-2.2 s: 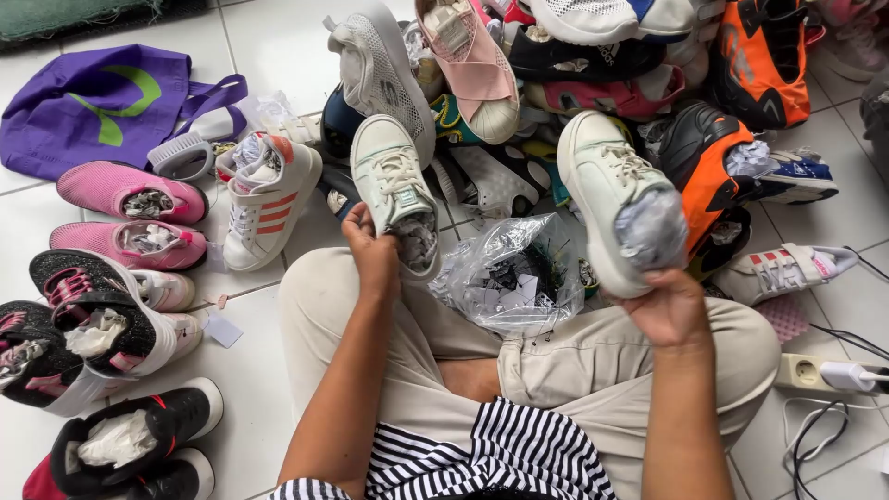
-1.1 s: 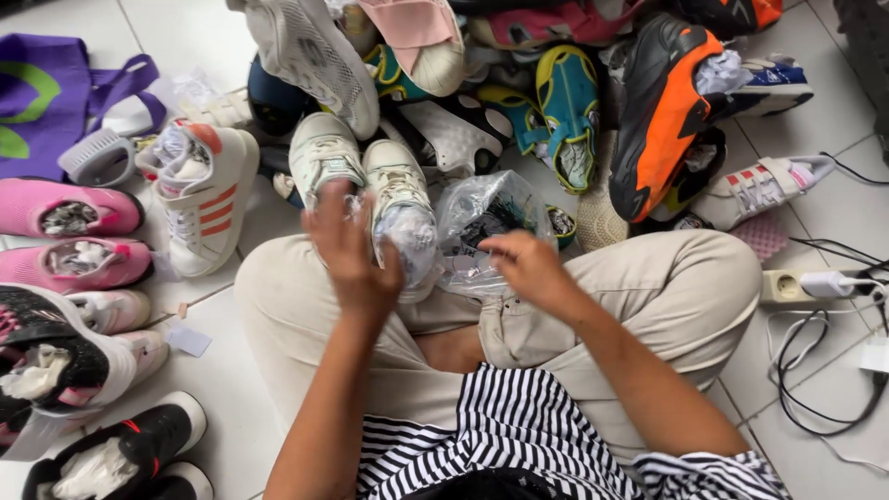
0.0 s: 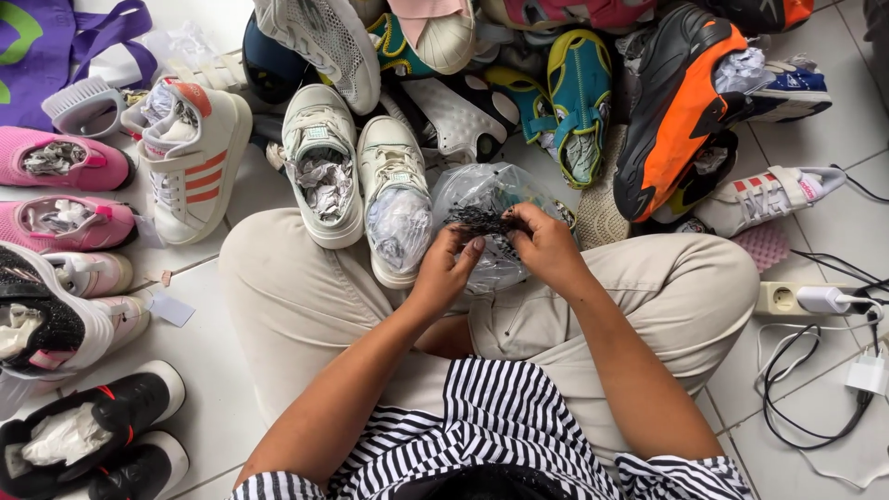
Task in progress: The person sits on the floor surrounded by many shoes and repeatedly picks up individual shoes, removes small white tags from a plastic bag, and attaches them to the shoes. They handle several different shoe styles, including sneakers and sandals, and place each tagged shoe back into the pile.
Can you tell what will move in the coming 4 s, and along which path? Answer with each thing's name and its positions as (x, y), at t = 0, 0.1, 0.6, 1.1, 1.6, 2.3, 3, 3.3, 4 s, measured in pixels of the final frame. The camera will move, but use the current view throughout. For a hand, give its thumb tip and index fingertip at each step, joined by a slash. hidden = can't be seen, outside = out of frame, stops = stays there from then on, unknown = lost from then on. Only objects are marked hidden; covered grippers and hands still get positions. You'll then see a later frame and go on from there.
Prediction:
bundle of black tag fasteners: (483, 222) (496, 210) (489, 218) (497, 216) (521, 216) (521, 216) (521, 216) (521, 216) (476, 221)
left hand: (479, 237)/(479, 229) (479, 240)/(481, 232) (485, 234)/(479, 222) (479, 239)/(478, 234) (481, 248)/(480, 241) (484, 249)/(493, 232) (504, 212)/(500, 201) (504, 210)/(501, 208) (477, 255)/(482, 256)
right hand: (513, 233)/(502, 219) (523, 224)/(514, 208) (498, 264)/(498, 224) (517, 218)/(512, 210) (537, 201)/(530, 196) (547, 196)/(536, 194) (543, 183)/(531, 179) (523, 191)/(512, 189) (502, 231)/(491, 225)

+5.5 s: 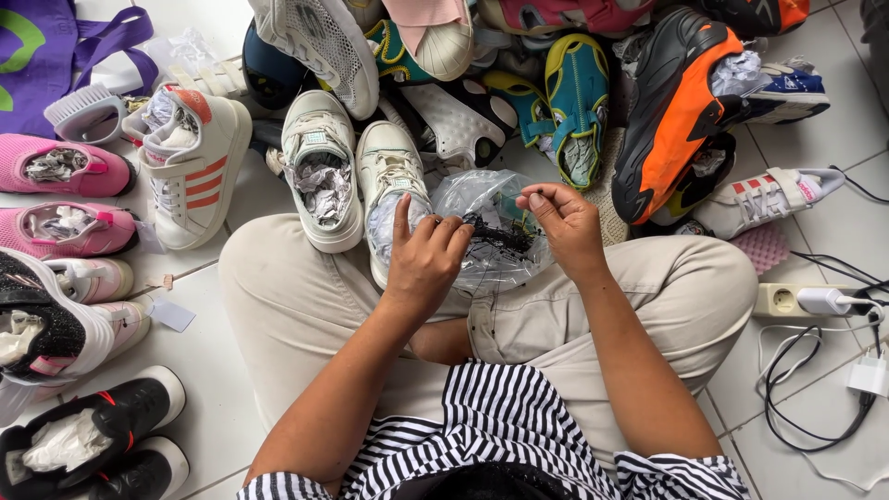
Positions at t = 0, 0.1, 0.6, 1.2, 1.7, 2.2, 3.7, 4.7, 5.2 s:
cream lace-up sneaker: (392, 192) (392, 192) (392, 192) (392, 192) (392, 192) (392, 192) (392, 192) (392, 192) (350, 158)
thin tag fastener loop: (517, 199) (520, 197) (497, 211) (476, 195) (521, 204) (566, 192) (504, 195) (436, 173) (414, 173)
left hand: (459, 228)/(465, 229) (461, 230)/(467, 229) (490, 217)/(482, 218) (433, 198)/(433, 198) (508, 250)/(517, 242) (493, 262)/(506, 254) (470, 223)/(470, 210) (353, 185)/(354, 180) (378, 189)/(379, 180)
right hand: (532, 195)/(523, 192) (533, 195)/(526, 192) (509, 216)/(505, 211) (519, 205)/(514, 198) (535, 202)/(529, 198) (592, 181)/(580, 181) (573, 187)/(561, 181) (454, 178)/(451, 176) (422, 164)/(422, 167)

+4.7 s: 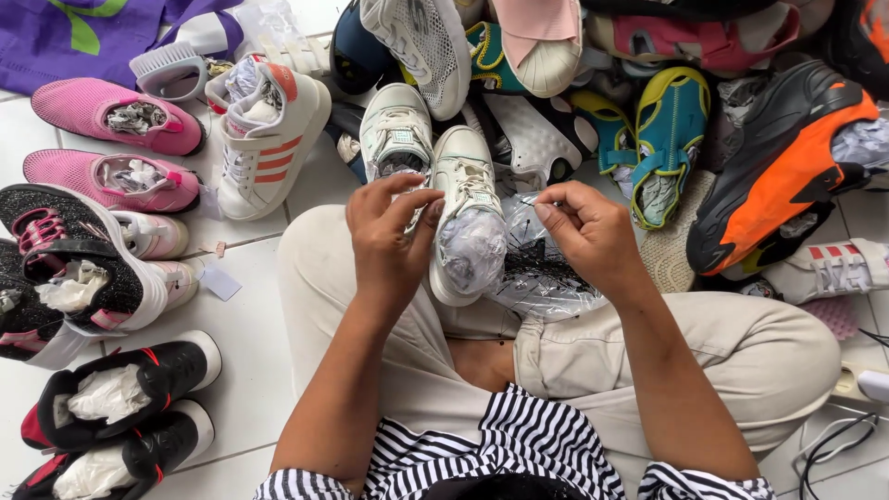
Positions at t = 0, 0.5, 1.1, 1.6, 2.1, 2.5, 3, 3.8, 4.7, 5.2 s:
thin tag fastener loop: (520, 199) (489, 191) (471, 185) (480, 193) (469, 192) (465, 191) (459, 172) (474, 178) stops
left hand: (436, 200)/(439, 195) (451, 203)/(454, 193) (450, 209)/(461, 191) (449, 208)/(460, 193) (450, 207)/(462, 193) (455, 196)/(459, 176) (447, 178)/(452, 171) (466, 184)/(454, 159) (466, 188)/(451, 165) (468, 188)/(458, 168)
right hand: (537, 207)/(534, 205) (501, 185)/(499, 186) (481, 180)/(473, 180) (487, 197)/(487, 195) (477, 195)/(474, 194) (474, 200)/(470, 197) (482, 177)/(463, 172) (478, 182)/(485, 172) (479, 181)/(476, 171) (482, 179)/(475, 176)

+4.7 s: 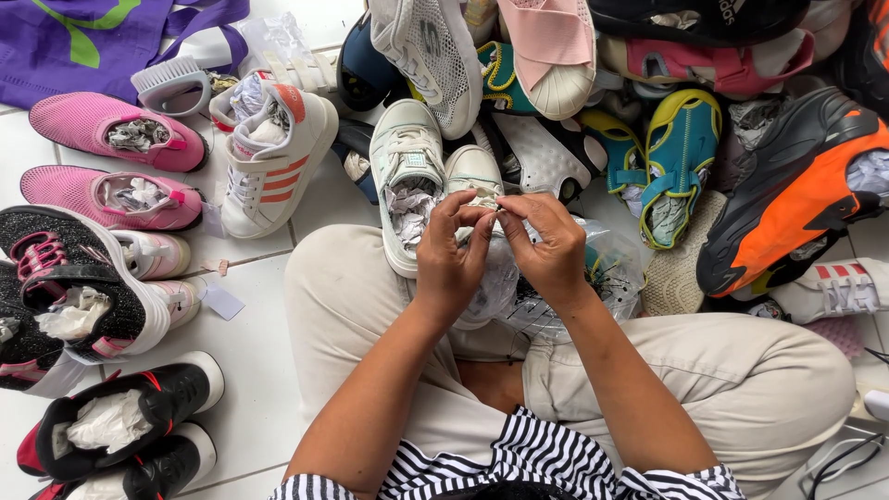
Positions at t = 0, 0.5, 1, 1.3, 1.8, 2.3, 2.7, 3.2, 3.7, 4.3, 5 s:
cream lace-up sneaker: (408, 178) (408, 178) (408, 178) (408, 178) (408, 178) (408, 178) (408, 178) (408, 178) (412, 198) (416, 219) (404, 222)
cream lace-up sneaker: (482, 236) (482, 236) (482, 236) (482, 236) (482, 236) (482, 236) (482, 236) (482, 236) (481, 241) (489, 256) (490, 272)
left hand: (487, 215)/(473, 193) (489, 216)/(480, 196) (491, 217)/(486, 208) (494, 217)/(487, 209) (497, 217)/(493, 211) (494, 217)/(493, 218) (493, 219)/(491, 222) (491, 233)/(463, 203) (405, 212)/(382, 194) (394, 231)/(383, 204) (391, 235)/(377, 197)
right hand: (500, 209)/(497, 200) (504, 207)/(497, 204) (497, 211)/(494, 211) (505, 209)/(498, 211) (512, 202)/(506, 200) (507, 207)/(505, 212) (505, 211)/(503, 220) (540, 214)/(522, 213) (489, 297)/(503, 278) (505, 320)/(540, 272) (481, 323)/(504, 288)

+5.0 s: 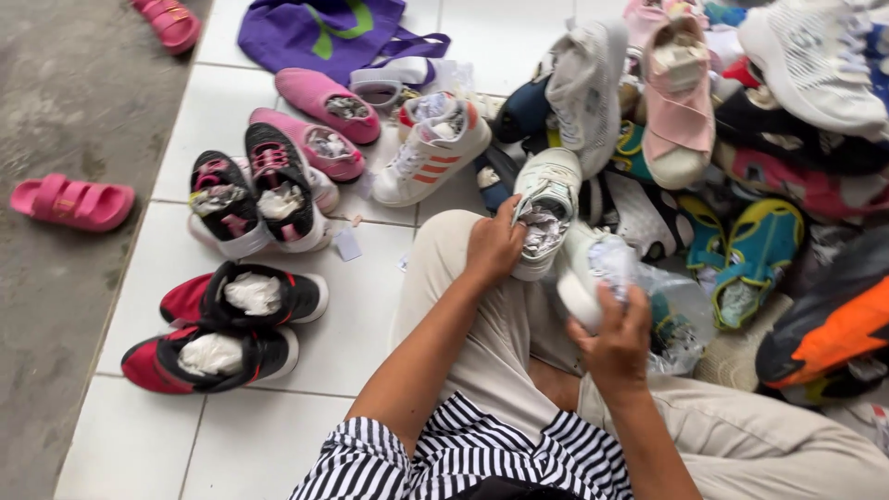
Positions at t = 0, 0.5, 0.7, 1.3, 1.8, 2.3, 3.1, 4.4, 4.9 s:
cream lace-up sneaker: (543, 211) (425, 159) (336, 115) (312, 112) (302, 89) (305, 118) stops
cream lace-up sneaker: (594, 272) (544, 174) (422, 122) (363, 110) (361, 115) (368, 123) stops
white mesh sneaker: (813, 62) (813, 62) (813, 62) (813, 62) (813, 62) (813, 62) (813, 62) (525, 84) (525, 95)
left hand: (520, 223)/(517, 195) (394, 181)/(395, 155) (309, 131)/(305, 105) (298, 128)/(293, 110) (323, 122)/(298, 91) (556, 225)/(564, 197) (574, 170)/(541, 147) (523, 130)/(480, 117) (534, 144)/(484, 127)
right hand: (570, 315)/(603, 287) (511, 256)/(557, 235) (417, 191)/(429, 173) (371, 175)/(367, 163) (368, 191)/(361, 171) (629, 264)/(640, 248) (659, 200)/(664, 196) (580, 171)/(578, 176) (582, 173)/(588, 170)

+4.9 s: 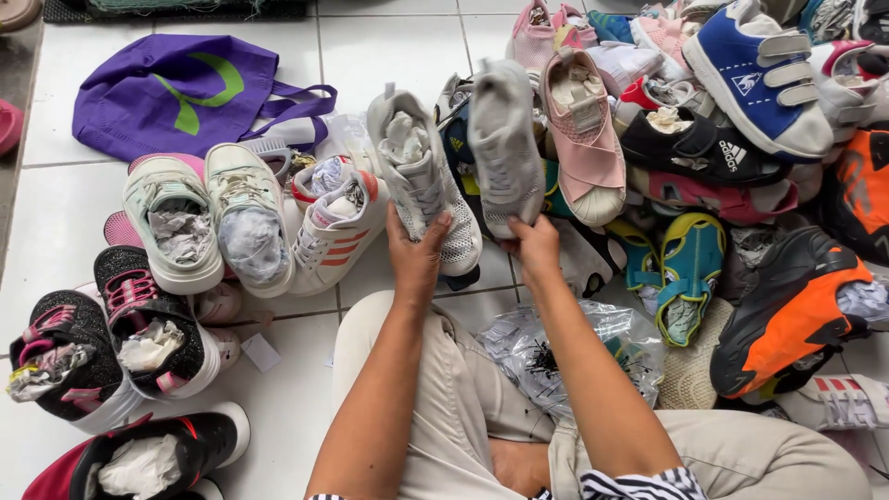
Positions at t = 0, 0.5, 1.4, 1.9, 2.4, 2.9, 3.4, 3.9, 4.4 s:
white mesh sneaker: (422, 181) (481, 213) (479, 245) (472, 249) stops
white mesh sneaker: (504, 146) (536, 225) (531, 228) (548, 234) (533, 238) (542, 244) stops
left hand: (449, 214)/(391, 196) (518, 253)/(465, 209) (488, 291)/(454, 251) (487, 294)/(441, 248) (481, 293)/(445, 256) (475, 298)/(440, 251) (541, 346)/(556, 331) (549, 336)/(538, 309) (526, 352)/(543, 320)
right hand: (508, 217)/(515, 209) (530, 295)/(528, 282) (524, 293)/(545, 281) (586, 308)/(588, 287) (543, 302)/(565, 282) (609, 300)/(606, 270) (591, 341)/(579, 330) (580, 353)/(574, 346) (563, 348)/(553, 329)

